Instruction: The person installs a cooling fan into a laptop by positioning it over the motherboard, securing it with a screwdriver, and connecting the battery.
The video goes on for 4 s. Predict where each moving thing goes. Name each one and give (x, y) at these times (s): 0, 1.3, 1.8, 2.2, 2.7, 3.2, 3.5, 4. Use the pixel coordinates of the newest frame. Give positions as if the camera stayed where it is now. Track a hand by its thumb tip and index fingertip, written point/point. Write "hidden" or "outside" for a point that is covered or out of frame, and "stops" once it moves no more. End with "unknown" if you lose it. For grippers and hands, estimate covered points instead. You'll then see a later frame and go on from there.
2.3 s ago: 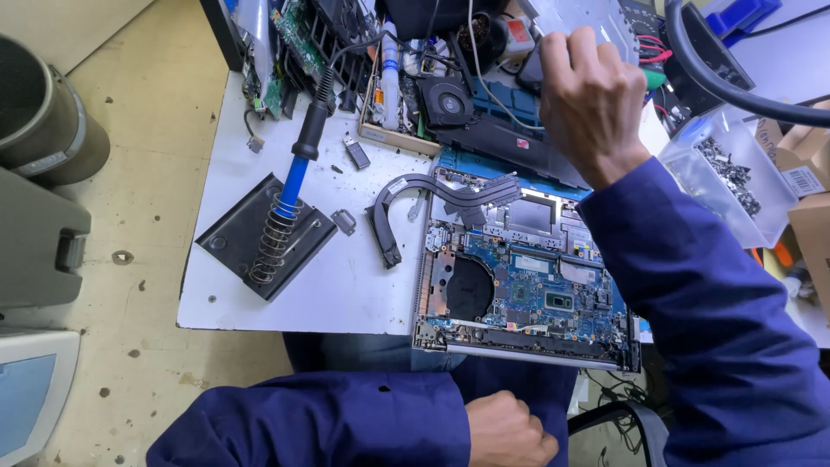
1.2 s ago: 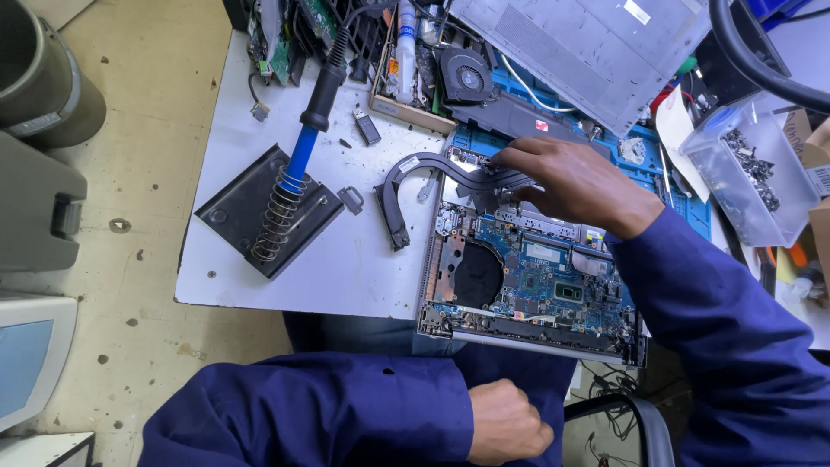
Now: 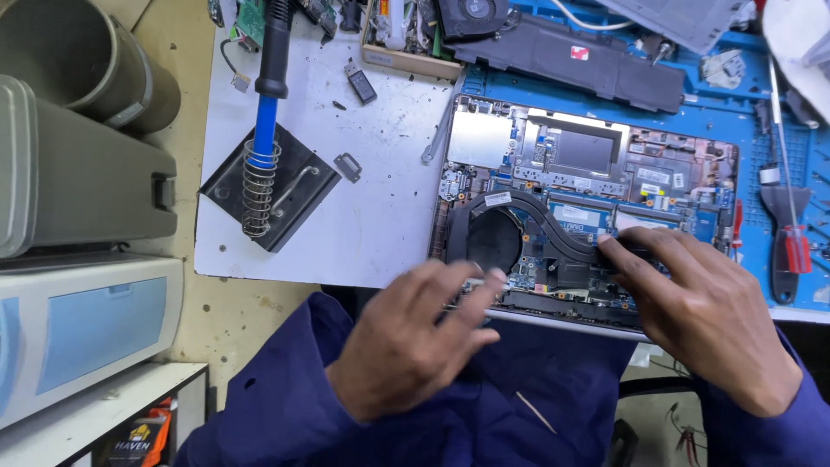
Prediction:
left hand: (499, 334)/(498, 275) (450, 258)/(452, 231) (451, 259)/(453, 226) (449, 255)/(453, 229) (489, 289)/(488, 251) (559, 335)/(555, 262) (555, 323)/(553, 264) (542, 282)/(568, 251)
right hand: (622, 283)/(604, 240) (604, 282)/(592, 249) (602, 279)/(590, 251) (603, 274)/(591, 248) (644, 276)/(649, 260) (631, 306)/(631, 264) (623, 307)/(624, 266) (686, 277)/(693, 263)

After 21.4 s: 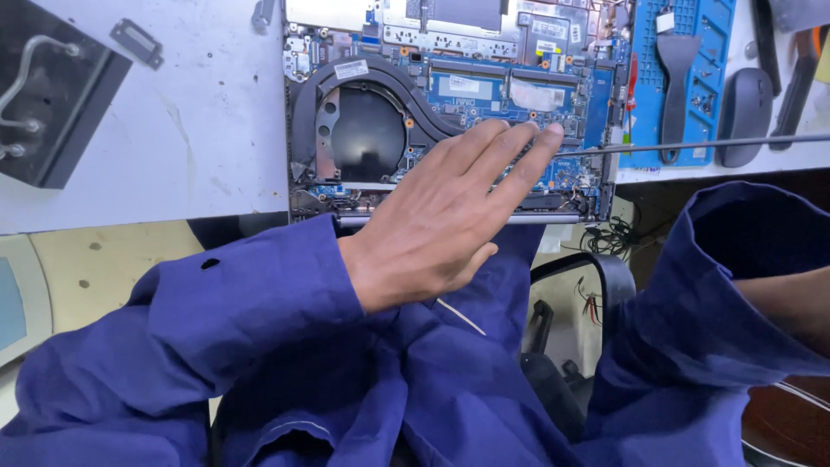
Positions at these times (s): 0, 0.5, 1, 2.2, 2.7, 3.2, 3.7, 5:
long red-handled screwdriver: hidden hidden (743, 138) (760, 136) (751, 141) (732, 154) (817, 174) (810, 123)
left hand: (484, 236)/(550, 139) (467, 215)/(562, 163) (468, 210)/(553, 160) (479, 203)/(547, 170) (468, 210)/(540, 180) (464, 203)/(534, 178) (462, 217)/(546, 182) (466, 217)/(541, 178)

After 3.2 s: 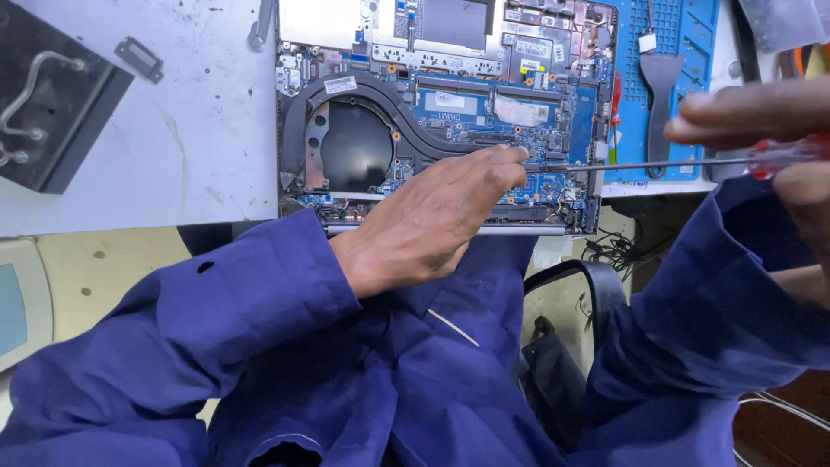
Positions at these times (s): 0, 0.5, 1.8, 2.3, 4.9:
long red-handled screwdriver: (713, 161) (776, 178) (772, 129) outside outside
left hand: (455, 211)/(521, 186) (453, 224)/(534, 189) (457, 225)/(529, 186) (484, 220)/(534, 185) (571, 35)/outside
right hand: (727, 256)/(697, 133) outside (790, 71)/outside outside (726, 407)/outside

